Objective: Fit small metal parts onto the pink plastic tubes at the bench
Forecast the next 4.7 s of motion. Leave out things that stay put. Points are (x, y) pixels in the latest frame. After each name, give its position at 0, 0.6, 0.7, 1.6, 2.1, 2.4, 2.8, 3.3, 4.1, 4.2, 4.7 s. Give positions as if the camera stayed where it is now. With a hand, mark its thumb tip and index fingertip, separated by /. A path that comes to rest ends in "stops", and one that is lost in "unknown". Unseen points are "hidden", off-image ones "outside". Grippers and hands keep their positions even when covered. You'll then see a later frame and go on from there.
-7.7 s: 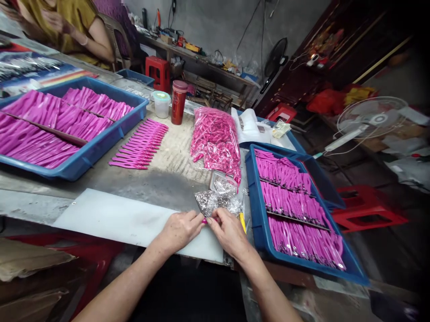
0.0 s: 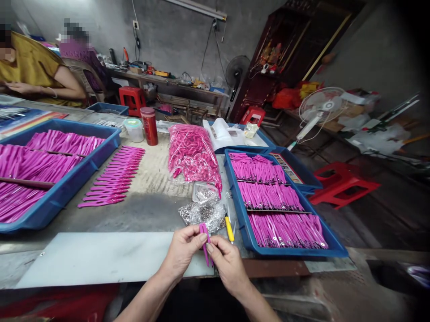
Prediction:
long pink plastic clip half: (204, 241) (203, 242) (203, 243) (200, 248) (203, 250) (204, 243) (200, 236) (192, 230) stops
pink clip half with metal spring: (208, 246) (208, 247) (208, 247) (202, 248) (204, 250) (205, 243) (200, 236) (194, 231) stops
left hand: (210, 235)/(209, 237) (210, 236)/(209, 238) (210, 236)/(208, 239) (207, 238)/(202, 250) (209, 252)/(205, 265) (207, 245)/(208, 245) (198, 237)/(199, 238) (190, 232)/(191, 229) stops
right hand: (207, 244)/(203, 251) (207, 244)/(204, 253) (206, 245)/(204, 255) (206, 243)/(206, 254) (208, 244)/(213, 257) (210, 235)/(213, 249) (204, 230)/(207, 243) (187, 181)/(184, 181) (176, 179)/(173, 179) (175, 181)/(172, 181) (189, 200)/(187, 197)

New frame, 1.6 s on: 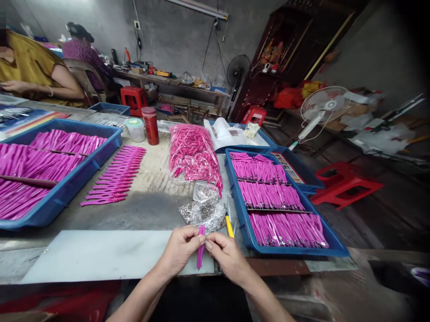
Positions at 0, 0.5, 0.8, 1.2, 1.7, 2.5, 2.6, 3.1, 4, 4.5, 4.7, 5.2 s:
long pink plastic clip half: (200, 246) (203, 248) (204, 241) (200, 235) (193, 228) (193, 228) (193, 228) (190, 227) (193, 236) (194, 238) (194, 241) (196, 243)
pink clip half with metal spring: (202, 246) (205, 248) (205, 241) (201, 235) (194, 229) (194, 229) (194, 229) (192, 228) (194, 237) (195, 239) (195, 242) hidden
short dark pink clip lever: hidden hidden hidden hidden hidden hidden hidden (191, 195) (205, 230) (203, 236) (202, 240) (205, 242)
left hand: (207, 236)/(202, 248) (209, 250)/(205, 262) (207, 243)/(209, 243) (199, 235)/(199, 236) (190, 230)/(192, 228) (190, 230)/(191, 230) (189, 231)/(191, 231) (187, 230)/(191, 228) (190, 240)/(191, 238) (191, 242)/(192, 238) (192, 246)/(193, 242) (193, 248)/(194, 246)
right hand: (206, 241)/(206, 252) (208, 243)/(213, 255) (210, 234)/(213, 247) (205, 228)/(207, 241) (188, 180)/(185, 180) (176, 178)/(174, 178) (176, 180)/(173, 180) (189, 199)/(187, 196) (204, 234)/(198, 231) (205, 231)/(208, 243) (203, 234)/(211, 247) (199, 248)/(198, 241)

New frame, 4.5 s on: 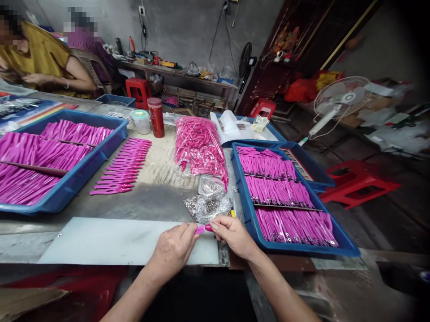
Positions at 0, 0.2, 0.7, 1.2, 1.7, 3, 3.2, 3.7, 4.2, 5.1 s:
long pink plastic clip half: (200, 230) (200, 233) (201, 235) (202, 238) (202, 239) (198, 227) stops
short dark pink clip lever: (209, 228) (208, 233) (210, 234) (209, 237) (209, 238) (204, 226) stops
left hand: (197, 234)/(197, 230) (197, 237)/(199, 234) (199, 240)/(200, 238) (199, 242)/(200, 239) (201, 241)/(199, 242) (197, 229)/(195, 228) stops
right hand: (210, 223)/(213, 235) (209, 226)/(216, 240) (205, 240)/(203, 233) (205, 240)/(199, 238) (204, 241)/(199, 239) (214, 206)/(214, 210) (211, 206)/(212, 210) (213, 206)/(211, 208) (204, 222)/(202, 229) (214, 210)/(210, 213)

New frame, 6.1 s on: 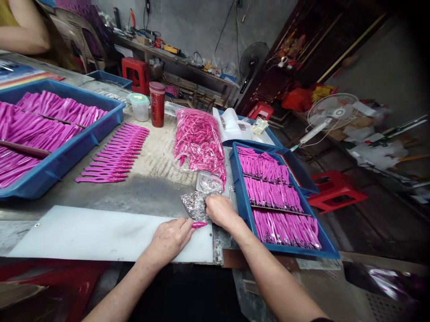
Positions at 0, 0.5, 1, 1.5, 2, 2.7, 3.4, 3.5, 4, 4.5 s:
long pink plastic clip half: (194, 225) (194, 227) (194, 226) (195, 226) (194, 226) (194, 227) (193, 229) (193, 228) (157, 209) (105, 189)
short dark pink clip lever: (200, 224) (200, 225) (200, 224) (201, 224) (199, 225) (196, 226) (195, 228) (194, 228) (164, 206) (116, 188)
left hand: (193, 228)/(190, 228) (192, 228)/(190, 229) (192, 228)/(190, 228) (192, 229)/(190, 229) (192, 229)/(189, 230) (192, 228)/(189, 232) (192, 231)/(189, 232) (193, 231)/(189, 233) (155, 213)/(154, 210) (109, 189)/(110, 188)
right hand: (210, 205)/(208, 207) (212, 204)/(210, 211) (213, 205)/(209, 210) (212, 205)/(207, 209) (207, 221)/(206, 229) (202, 225)/(201, 233) (197, 223)/(197, 232) (196, 223)/(198, 231) (191, 233)/(187, 226) (191, 235)/(185, 232)

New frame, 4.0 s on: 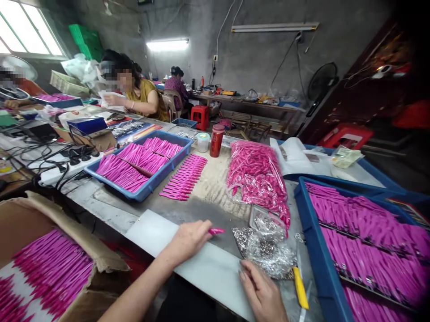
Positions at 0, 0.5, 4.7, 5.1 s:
long pink plastic clip half: (212, 232) (176, 202) hidden (179, 201)
short dark pink clip lever: (218, 231) (182, 202) hidden (188, 201)
long pink plastic clip half: hidden hidden (205, 162) (248, 240)
pink clip half with metal spring: hidden hidden (295, 271) (282, 276)
left hand: (209, 235)/(208, 231) (178, 202)/(178, 202) (210, 168)/(211, 164) (261, 243)/(252, 237)
right hand: (245, 272)/(240, 262) (245, 276)/(237, 268) (288, 272)/(284, 267) (278, 274)/(278, 277)

